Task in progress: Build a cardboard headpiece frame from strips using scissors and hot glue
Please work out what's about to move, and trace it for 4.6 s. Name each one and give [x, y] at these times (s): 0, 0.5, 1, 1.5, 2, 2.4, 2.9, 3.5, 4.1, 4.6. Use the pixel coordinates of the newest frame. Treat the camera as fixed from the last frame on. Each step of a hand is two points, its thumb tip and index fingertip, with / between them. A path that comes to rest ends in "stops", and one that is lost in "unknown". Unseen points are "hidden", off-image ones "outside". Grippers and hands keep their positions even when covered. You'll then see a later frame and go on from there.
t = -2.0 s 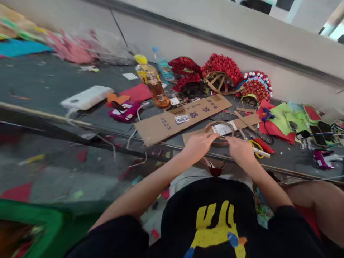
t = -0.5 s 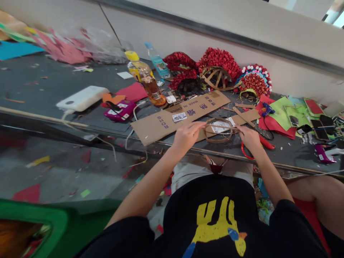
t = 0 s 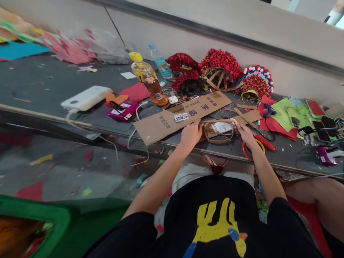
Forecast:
narrow cardboard strip: [219, 120] [222, 119] [228, 121] [210, 126] [204, 126] [205, 132] [202, 134] [202, 133] [205, 128] [204, 132]
left hand: [202, 125]/[200, 120] [209, 122]/[206, 119] [220, 124]/[226, 119] [225, 128]/[226, 127] [231, 127]/[231, 125] [230, 128]/[231, 127] [231, 126]/[230, 125] [230, 125]/[231, 123] [234, 125]/[234, 123] [234, 126]/[233, 124]
right hand: [237, 124]/[232, 125] [240, 123]/[235, 124] [239, 124]/[234, 118] [229, 133]/[232, 133] [238, 129]/[236, 128] [234, 134]/[234, 133] [234, 130]/[233, 130] [235, 131]/[232, 128] [238, 129]/[235, 126] [238, 128]/[235, 124]

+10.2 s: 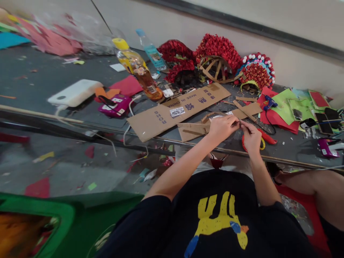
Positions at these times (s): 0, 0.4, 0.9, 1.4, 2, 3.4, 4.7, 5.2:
narrow cardboard strip: [205, 128] [206, 128] [206, 131] [214, 127] [220, 131] [233, 125] [235, 127] [234, 128]
left hand: [238, 122]/[237, 122] [240, 125]/[239, 122] [240, 127]/[239, 122] [225, 127]/[225, 126] [231, 129]/[231, 128] [232, 125]/[233, 123] stops
right hand: [242, 126]/[239, 122] [243, 125]/[240, 122] [247, 125]/[245, 123] [248, 129]/[249, 119] [236, 132]/[234, 130] [238, 128]/[235, 125] [239, 133]/[235, 128] [239, 136]/[234, 130]

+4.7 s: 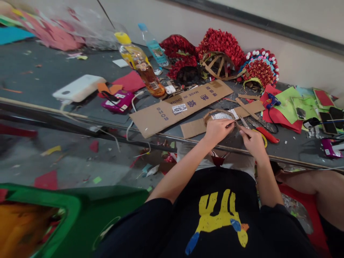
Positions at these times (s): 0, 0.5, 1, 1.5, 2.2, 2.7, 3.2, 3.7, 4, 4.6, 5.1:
cardboard ring: [220, 121] [220, 121] [220, 121] [220, 121] [220, 122] [220, 123] [219, 123] [221, 124] [221, 124] [217, 123] [228, 123]
narrow cardboard strip: [237, 125] [235, 126] [235, 124] [233, 125] [229, 121] [221, 117] [220, 106] [220, 110] [221, 113] [218, 108] [230, 106]
left hand: [233, 124]/[234, 122] [232, 121]/[234, 120] [231, 122]/[233, 121] [229, 123]/[231, 121] [221, 115]/[224, 113] [205, 120]/[210, 114] [210, 108]/[209, 116] [206, 113]/[203, 110] [205, 118]/[205, 115] [203, 114]/[204, 110] [208, 111]/[215, 110]
right hand: [241, 131]/[237, 126] [240, 134]/[236, 128] [240, 137]/[236, 133] [237, 141]/[233, 137] [238, 141]/[235, 135] [237, 122]/[232, 115] [229, 113]/[228, 117] [239, 119]/[239, 117] [235, 121]/[237, 117] [232, 124]/[232, 120] [247, 122]/[242, 125]

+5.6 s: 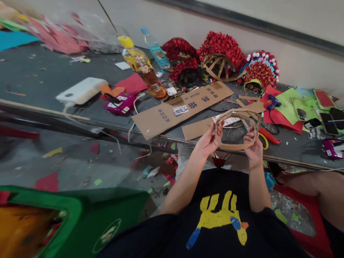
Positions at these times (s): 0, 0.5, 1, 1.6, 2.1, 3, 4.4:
cardboard ring: [236, 132] [237, 134] [232, 146] [236, 142] [230, 117] [218, 123] [213, 121]
narrow cardboard strip: [239, 113] [238, 112] [233, 131] [237, 122] [248, 113] [238, 108] [222, 103]
left hand: [212, 125]/[223, 120] [210, 127]/[219, 121] [204, 126]/[210, 131] [212, 129]/[212, 132] [232, 130]/[223, 122] [222, 129]/[220, 129] [206, 119]/[204, 125]
right hand: [257, 135]/[254, 131] [260, 134]/[254, 135] [258, 141]/[252, 144] [258, 139]/[254, 137] [244, 133]/[244, 129] [229, 130]/[229, 131] [276, 101]/[275, 104]

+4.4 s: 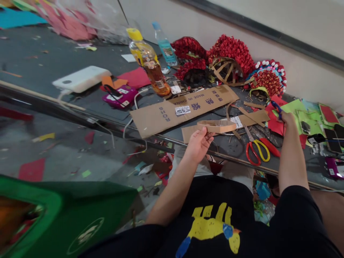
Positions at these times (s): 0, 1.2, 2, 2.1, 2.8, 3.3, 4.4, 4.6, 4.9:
cardboard ring: [216, 127] [216, 125] [216, 126] [215, 126] [213, 125] [211, 124] [203, 122] [208, 126] [213, 130]
narrow cardboard strip: [228, 111] [228, 111] [228, 111] [228, 111] [228, 111] [228, 111] [237, 115] [246, 113] [258, 108]
blue hot glue gun: [277, 110] [250, 151] [248, 151] [248, 151] [245, 151] [247, 145] [270, 122] stops
left hand: [209, 124]/[205, 130] [210, 130]/[209, 132] [210, 131]/[209, 132] [210, 131]/[209, 132] [209, 129]/[208, 131] [205, 128]/[204, 129] [195, 124]/[195, 126] [200, 125]/[201, 129] [208, 129]/[208, 132]
right hand: [281, 112]/[279, 114] [241, 158]/[242, 156] [240, 158]/[242, 157] [241, 158]/[242, 158] [240, 158]/[241, 157] [248, 150]/[250, 145] [234, 130]/[237, 129] [239, 132]/[242, 131] [240, 140]/[242, 137]

